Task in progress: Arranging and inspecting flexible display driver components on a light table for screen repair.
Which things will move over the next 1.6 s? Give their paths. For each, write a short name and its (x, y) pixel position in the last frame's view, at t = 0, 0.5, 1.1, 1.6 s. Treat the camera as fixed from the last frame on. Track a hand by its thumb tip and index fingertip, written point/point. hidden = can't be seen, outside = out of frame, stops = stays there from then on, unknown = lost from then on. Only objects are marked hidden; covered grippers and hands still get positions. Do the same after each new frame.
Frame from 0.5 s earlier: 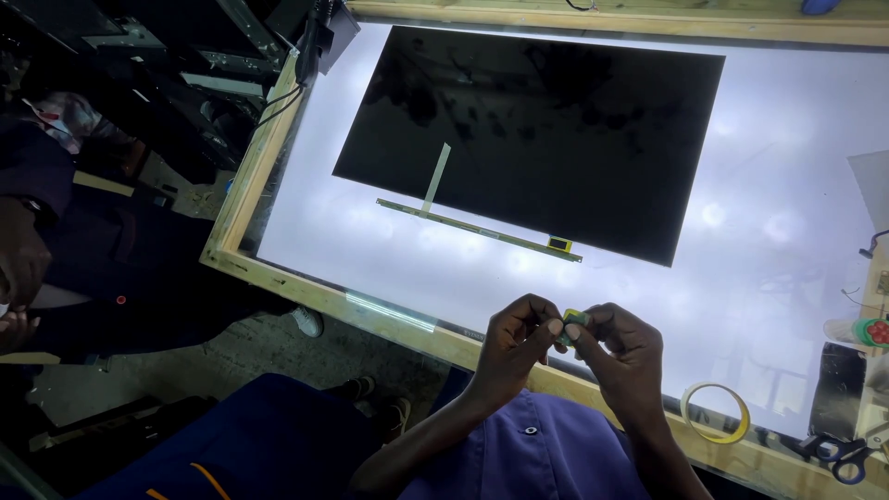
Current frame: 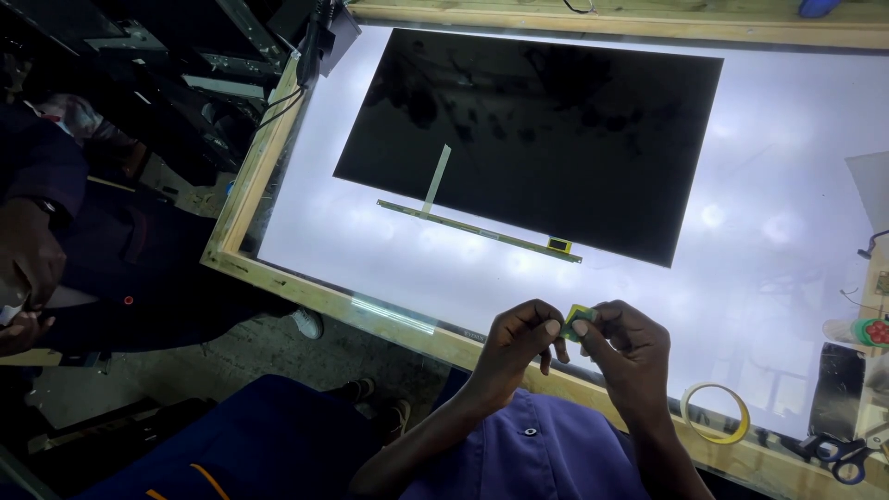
small yellow flexible driver chip film: (576, 322) (578, 322) (574, 321) (584, 305)
left hand: (558, 324)/(564, 332) (561, 329)/(566, 331) (563, 321)/(560, 325) (546, 344)/(545, 338)
right hand: (577, 323)/(580, 327) (574, 324)/(578, 327) (585, 325)/(582, 331) (571, 395)/(562, 386)

